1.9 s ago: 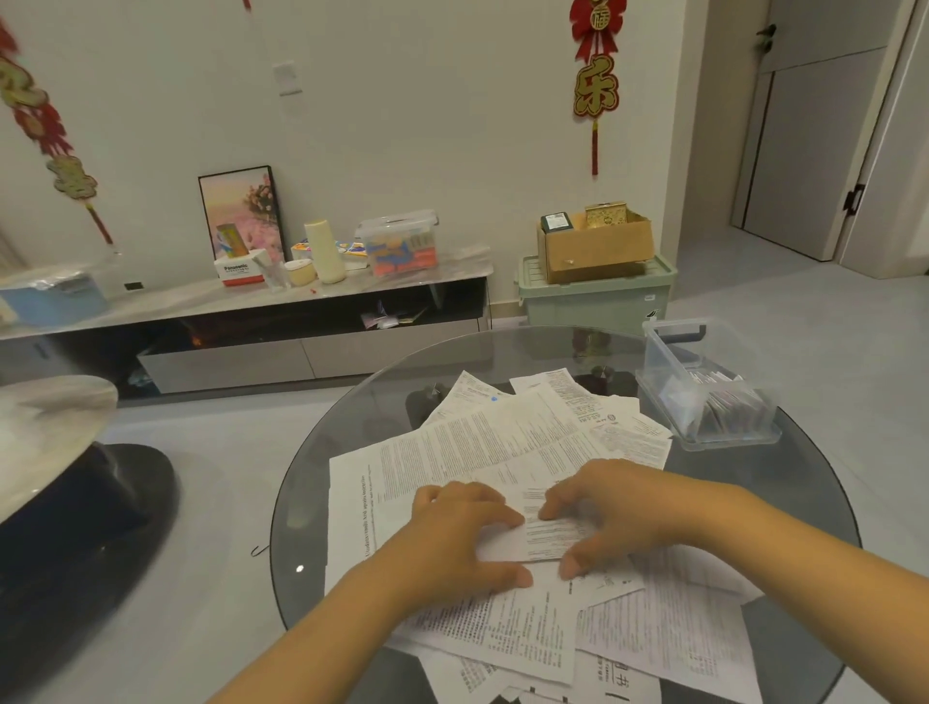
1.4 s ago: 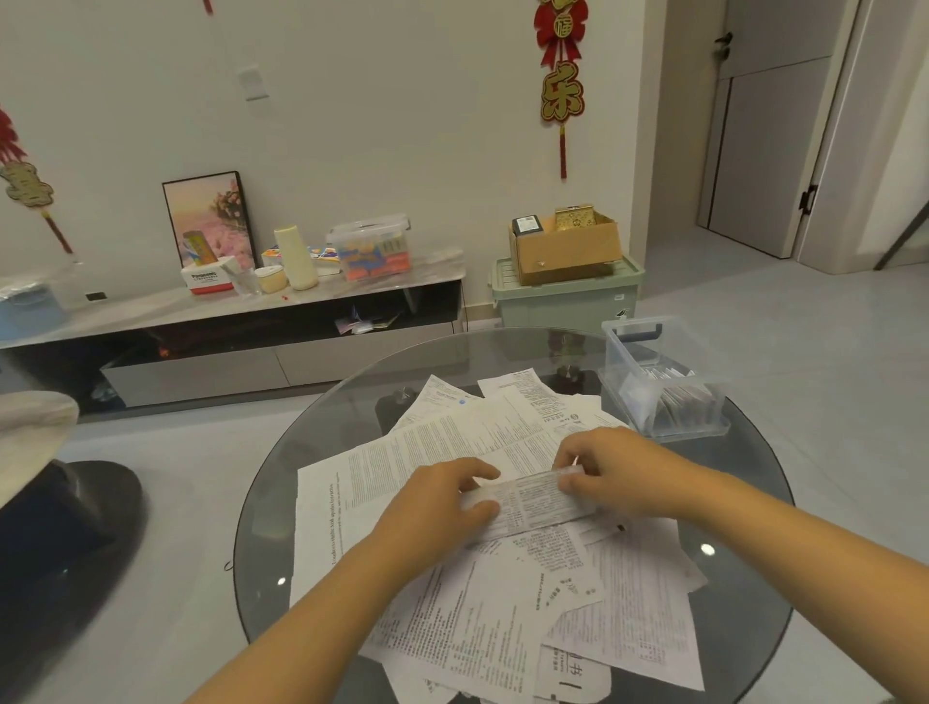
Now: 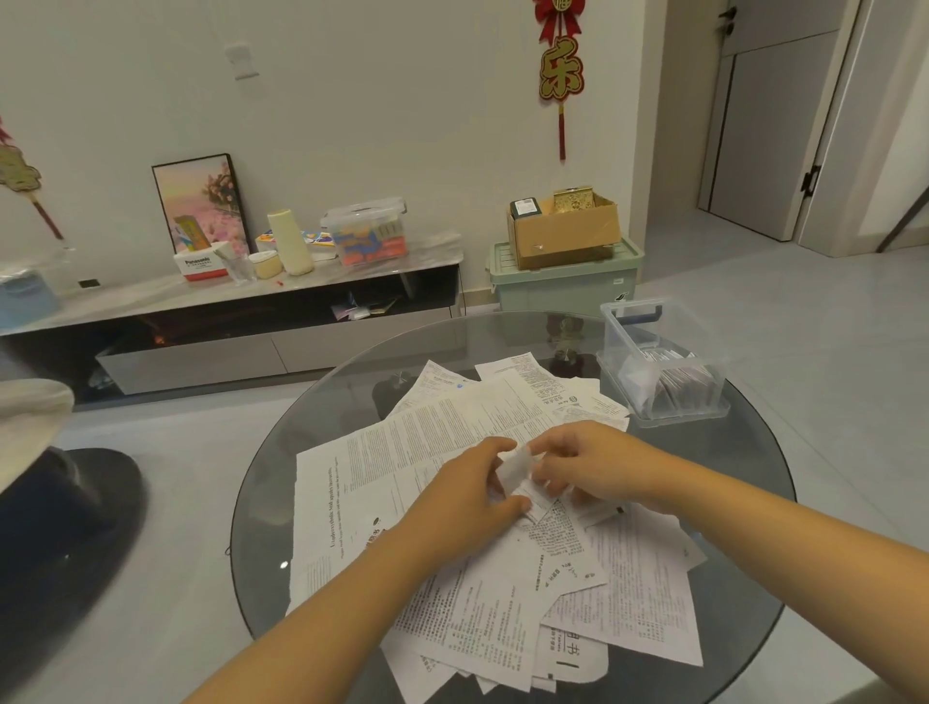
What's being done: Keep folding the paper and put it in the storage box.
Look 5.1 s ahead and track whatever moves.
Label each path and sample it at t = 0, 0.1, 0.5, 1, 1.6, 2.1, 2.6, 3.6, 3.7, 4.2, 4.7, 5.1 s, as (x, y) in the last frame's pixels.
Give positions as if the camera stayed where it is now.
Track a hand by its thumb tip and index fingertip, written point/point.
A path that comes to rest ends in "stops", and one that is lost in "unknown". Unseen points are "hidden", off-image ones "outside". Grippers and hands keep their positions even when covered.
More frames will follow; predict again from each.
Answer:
white leaflet with blue logo: (520, 473) (519, 482) (519, 487) (578, 440) (720, 445) (746, 441) (735, 475) stops
white printed leaflet: (476, 613) (476, 613) (476, 613) (476, 613) hidden hidden hidden (472, 584) (474, 581) (510, 516) (512, 488) (523, 517)
left hand: (536, 495)/(522, 434) (532, 500)/(515, 431) (525, 504)/(503, 472) (571, 457)/(551, 458) (640, 449)/(636, 422) (615, 445)/(633, 426) (576, 448)/(598, 437) (492, 574)/(475, 481) (495, 557)/(477, 471) (538, 569)/(530, 492) (512, 480)/(494, 426) (546, 529)/(526, 481)
right hand: (532, 464)/(517, 459) (539, 478)/(517, 451) (528, 508)/(520, 480) (572, 437)/(575, 439) (705, 454)/(697, 442) (711, 435)/(737, 377) (639, 440)/(637, 397) (483, 592)/(491, 541) (481, 577)/(493, 543) (552, 503)/(535, 509) (545, 481)/(535, 436) (531, 507)/(513, 475)

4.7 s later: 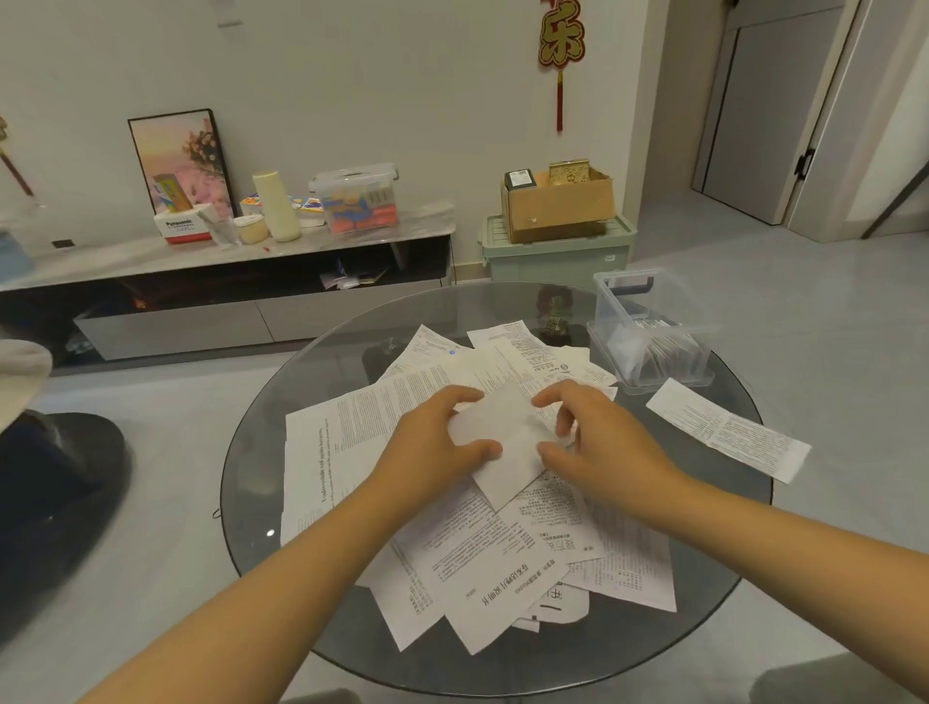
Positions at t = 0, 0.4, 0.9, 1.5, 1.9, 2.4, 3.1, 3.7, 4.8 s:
white leaflet with blue logo: (729, 431) (729, 431) (729, 431) (729, 431) (729, 431) (729, 431) (729, 431) (729, 431) (744, 441)
white printed leaflet: (504, 443) (513, 472) (524, 455) (508, 457) (507, 473) (519, 441) (530, 443) (570, 426) (662, 442)
left hand: (502, 439)/(486, 387) (535, 485)/(516, 442) (510, 440)/(518, 457) (499, 471)/(500, 436) (491, 447)/(506, 436) (505, 441)/(518, 408) (524, 459)/(518, 418) (562, 417)/(550, 396) (644, 438)/(644, 423)
right hand: (535, 440)/(527, 397) (520, 465)/(503, 436) (535, 438)/(538, 448) (517, 451)/(509, 440) (488, 503)/(492, 456) (537, 438)/(533, 432) (520, 454)/(538, 427) (571, 416)/(568, 397) (693, 452)/(690, 421)

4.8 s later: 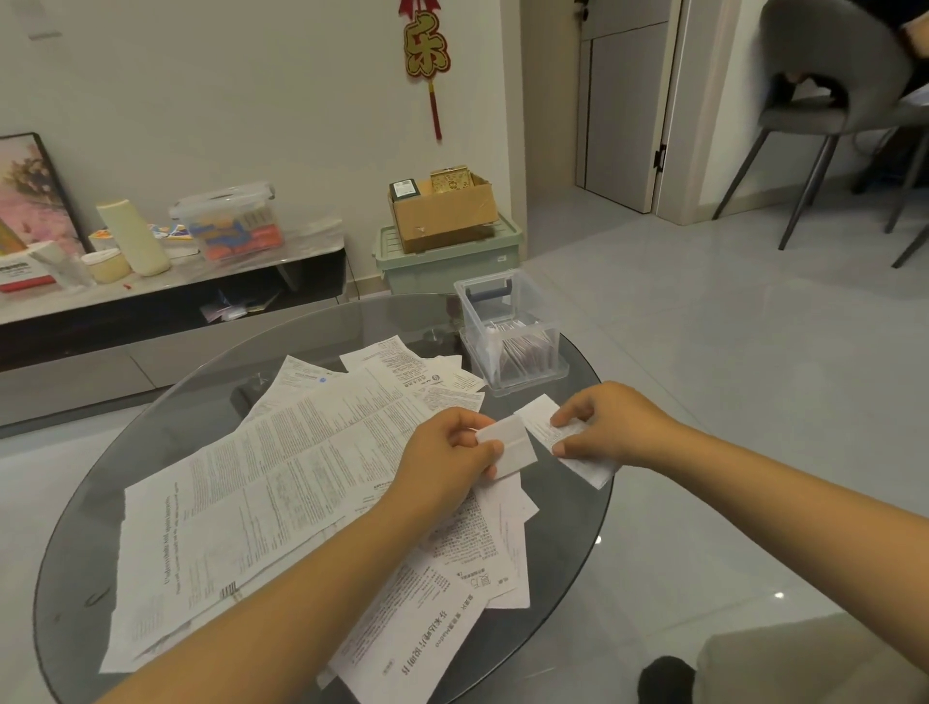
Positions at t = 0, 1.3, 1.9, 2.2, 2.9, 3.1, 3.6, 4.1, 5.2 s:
white leaflet with blue logo: (563, 435) (544, 437) (539, 440) (537, 426) (548, 272) (544, 274) (544, 294) (528, 308) hidden
white printed leaflet: (505, 446) (538, 436) (536, 439) (534, 425) (546, 274) (544, 277) (544, 295) (528, 310) hidden
left hand: (499, 441)/(497, 427) (534, 437)/(530, 413) (541, 442)/(527, 389) (525, 411)/(525, 387) (517, 286)/(514, 273) (528, 307)/(543, 313) (534, 311)/(533, 336) (515, 309)/(525, 344) (500, 270)/(522, 278)
right hand: (548, 446)/(548, 415) (559, 443)/(544, 394) (549, 453)/(544, 410) (540, 428)/(548, 430) (565, 275)/(559, 278) (551, 267)/(553, 287) (556, 296)/(550, 295) (544, 300)/(544, 298) (521, 286)/(512, 279)

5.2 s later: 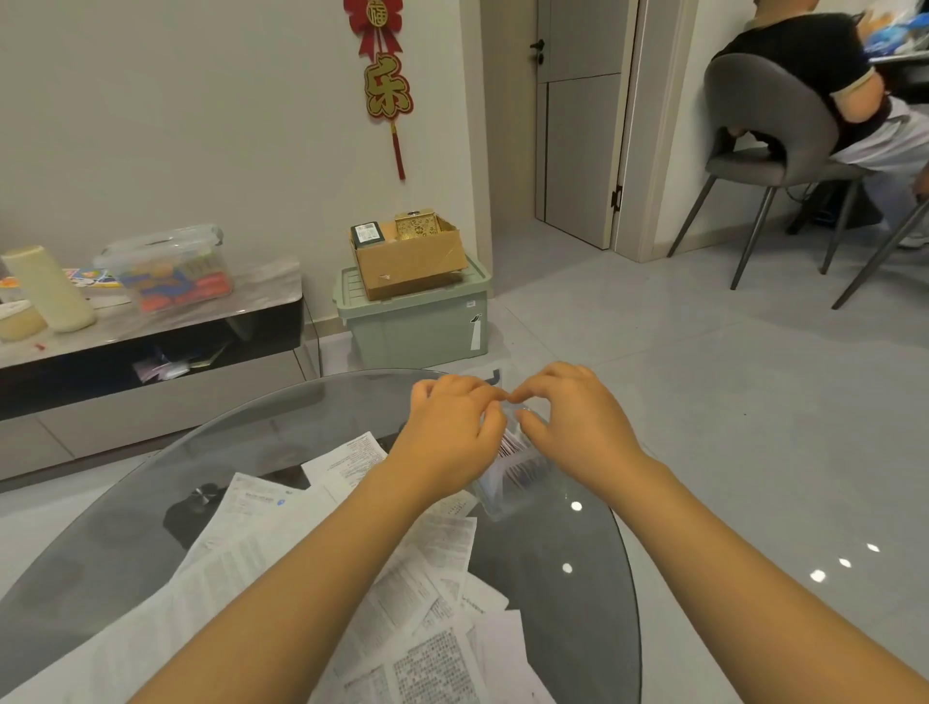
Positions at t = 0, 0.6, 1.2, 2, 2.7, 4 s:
white leaflet with bold Chinese title: outside outside outside (390, 673) (420, 665) (383, 625)
left hand: (497, 392)/(517, 387) (404, 644)/(420, 598) outside outside/(386, 645) outside (370, 671)/(376, 655)
right hand: (518, 402)/(505, 389) (441, 601)/(426, 568) outside (414, 656)/(439, 671) (482, 703)/outside (381, 673)/(371, 625)

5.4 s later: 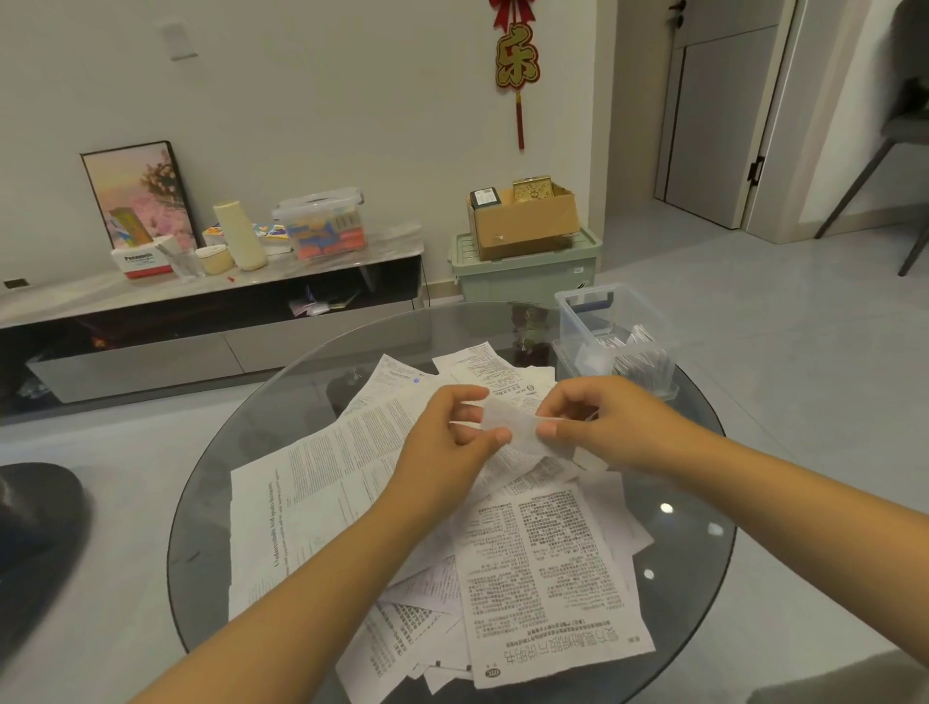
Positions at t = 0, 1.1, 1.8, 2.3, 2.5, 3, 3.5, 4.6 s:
white leaflet with bold Chinese title: (518, 427) (557, 444) (627, 435) (628, 437) (615, 438) stops
leaflet with dense two-column print: (544, 581) (544, 581) (544, 581) (545, 586) (547, 552) (503, 520) (500, 493) (462, 514)
left hand: (508, 428)/(492, 390) (557, 438)/(572, 453) (570, 490)/(553, 461) (566, 529)/(553, 486) (553, 484)/(540, 472) (504, 451)/(488, 396) (529, 548)/(519, 502) (470, 519)/(467, 504)
right hand: (530, 420)/(531, 426) (553, 422)/(557, 429) (623, 419)/(623, 422) (618, 419)/(615, 417) (597, 404)/(590, 401) (535, 494)/(519, 468) (534, 513)/(522, 508) (461, 523)/(457, 507)

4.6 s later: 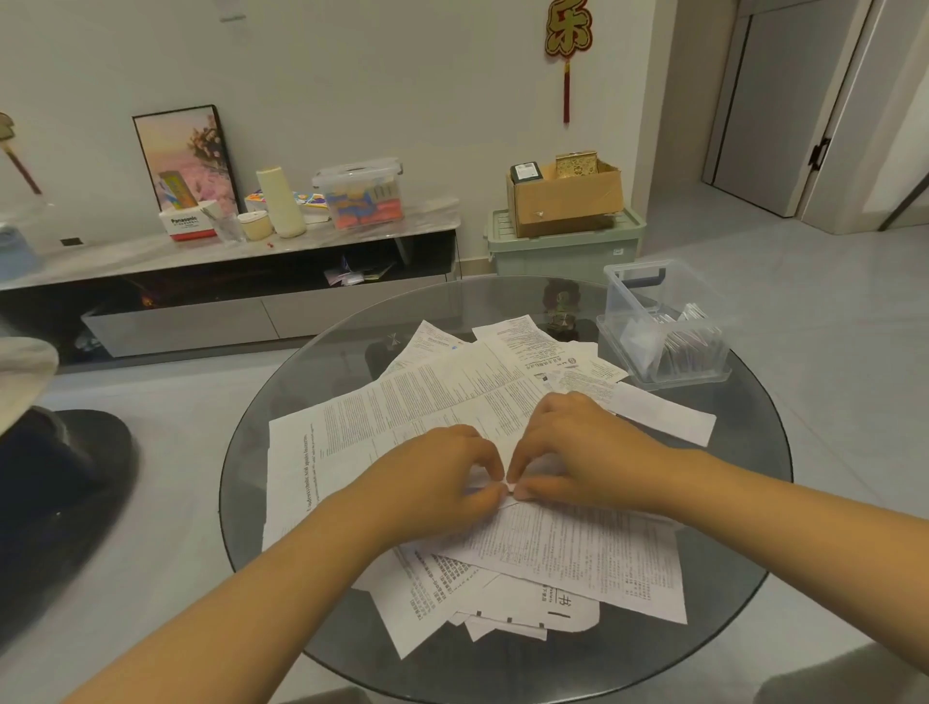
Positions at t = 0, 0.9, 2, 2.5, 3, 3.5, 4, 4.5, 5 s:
white leaflet with bold Chinese title: (660, 414) (660, 414) (660, 414) (660, 414) (660, 414) (660, 414) (660, 414) (701, 415) (707, 417)
leaflet with dense two-column print: (505, 476) (531, 452) (518, 461) (487, 460) (504, 462) (586, 414) (695, 403) (712, 382) (702, 411)
left hand: (513, 482)/(508, 468) (519, 462)/(511, 415) (498, 458)/(488, 473) (490, 466)/(490, 430) (512, 475)/(501, 454) (567, 420)/(561, 414) (620, 438)/(609, 399) (685, 439)/(681, 380) (676, 447)/(680, 398)
right hand: (503, 485)/(497, 470) (550, 457)/(538, 405) (532, 455)/(518, 448) (485, 458)/(482, 441) (501, 478)/(506, 456) (578, 420)/(601, 431) (691, 401)/(705, 419) (724, 391)/(699, 388) (702, 416)/(684, 415)

